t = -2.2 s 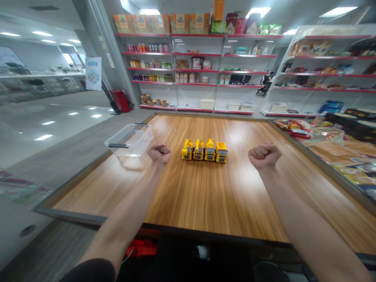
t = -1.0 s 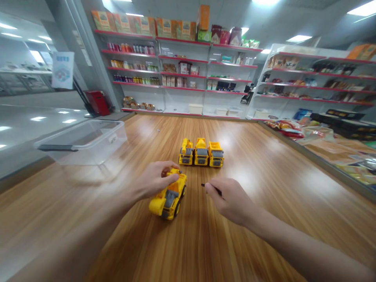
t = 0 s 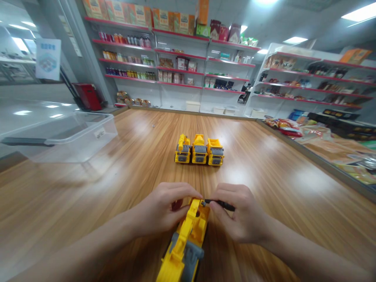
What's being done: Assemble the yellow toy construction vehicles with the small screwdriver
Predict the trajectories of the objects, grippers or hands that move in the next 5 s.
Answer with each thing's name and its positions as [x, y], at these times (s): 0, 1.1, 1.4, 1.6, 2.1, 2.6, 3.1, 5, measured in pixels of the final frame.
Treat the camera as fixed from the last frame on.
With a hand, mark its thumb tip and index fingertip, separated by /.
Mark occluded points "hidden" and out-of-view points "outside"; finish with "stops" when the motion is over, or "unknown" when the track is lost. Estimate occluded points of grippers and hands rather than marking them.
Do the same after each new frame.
yellow toy excavator truck: [187, 247] [195, 249] [195, 250] [194, 251] [194, 250] [187, 249] [192, 246] [191, 226]
small black screwdriver: [220, 204] [219, 207] [214, 207] [215, 208] [210, 205] [206, 207] [214, 215] [213, 204]
yellow toy excavator arm with bucket: [182, 239] [192, 242] [194, 242] [193, 242] [192, 241] [185, 219] [199, 189] [190, 179]
left hand: [193, 206]/[202, 203] [194, 206]/[209, 202] [195, 208]/[208, 204] [196, 207]/[210, 204] [194, 205]/[208, 203] [198, 208]/[202, 207] [200, 201]/[191, 215] [198, 204]/[194, 210]
right hand: [214, 207]/[215, 213] [210, 206]/[209, 212] [212, 208]/[208, 212] [213, 210]/[209, 212] [213, 209]/[220, 218] [212, 210]/[215, 215] [208, 215]/[211, 222] unknown

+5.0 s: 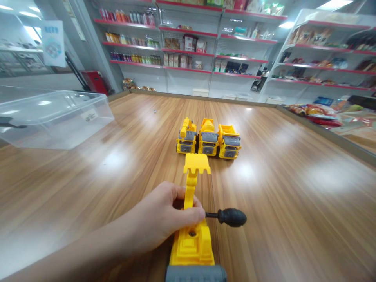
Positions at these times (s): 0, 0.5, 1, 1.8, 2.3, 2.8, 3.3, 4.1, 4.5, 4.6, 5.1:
yellow toy excavator truck: [193, 249] [193, 253] [195, 255] [206, 263] [199, 272] [196, 275] [199, 279] outside stops
small black screwdriver: [228, 217] [227, 218] [232, 222] [236, 220] [237, 227] [234, 231] [235, 235] [243, 238] [245, 239] [244, 238] [244, 242]
yellow toy excavator arm with bucket: [193, 177] [195, 177] [197, 179] [204, 181] [206, 185] [208, 187] [209, 202] [208, 230] [207, 234] stops
left hand: [205, 215]/[199, 224] [206, 213]/[200, 223] [208, 217]/[202, 226] [208, 211]/[208, 213] [206, 214]/[209, 219] [205, 217]/[192, 233] [203, 223]/[196, 235] [202, 232]/[195, 244] [204, 236]/[193, 247] stops

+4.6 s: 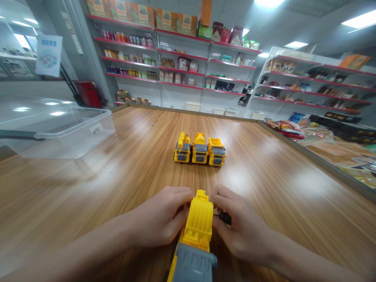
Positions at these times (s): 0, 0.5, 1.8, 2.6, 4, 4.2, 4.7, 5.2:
small black screwdriver: [224, 217] [224, 219] [224, 221] [222, 206] [221, 206] [221, 206] [222, 207] [226, 219]
yellow toy excavator arm with bucket: [200, 213] [200, 214] [199, 214] [198, 209] [194, 178] [208, 186] stops
left hand: [196, 216]/[190, 223] [197, 217]/[190, 223] [196, 216]/[190, 223] [196, 212]/[188, 211] [196, 188]/[185, 208] [196, 187]/[190, 206] [202, 211]/[198, 210] [199, 207]/[197, 209]
right hand: [212, 217]/[210, 219] [209, 219]/[209, 219] [209, 220]/[211, 222] [216, 205]/[217, 208] [216, 205]/[215, 207] [216, 204]/[214, 207] [218, 205]/[216, 209] [217, 223]/[213, 225]

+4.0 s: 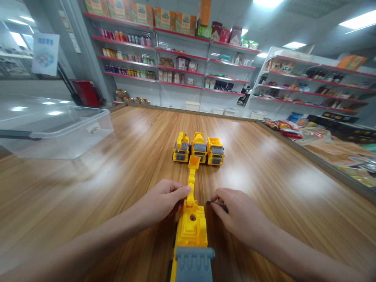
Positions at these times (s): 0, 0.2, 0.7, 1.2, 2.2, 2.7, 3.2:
yellow toy excavator truck: [193, 244] [190, 245] [190, 245] [192, 244] [190, 253] [190, 257] [190, 258]
small black screwdriver: [220, 204] [220, 204] [221, 205] [224, 218] [228, 214] [213, 224] [212, 235]
yellow toy excavator arm with bucket: [192, 177] [206, 184] stops
left hand: [194, 187]/[184, 207] [194, 186]/[189, 205] [200, 210]/[196, 209] [197, 206]/[196, 208] [204, 221]/[210, 221] [207, 224]/[205, 230] [207, 225]/[204, 234]
right hand: [215, 204]/[213, 206] [214, 203]/[213, 206] [216, 204]/[215, 208] [216, 222]/[211, 224] [221, 227]/[225, 210] [214, 250]/[202, 208] [214, 267]/[199, 224]

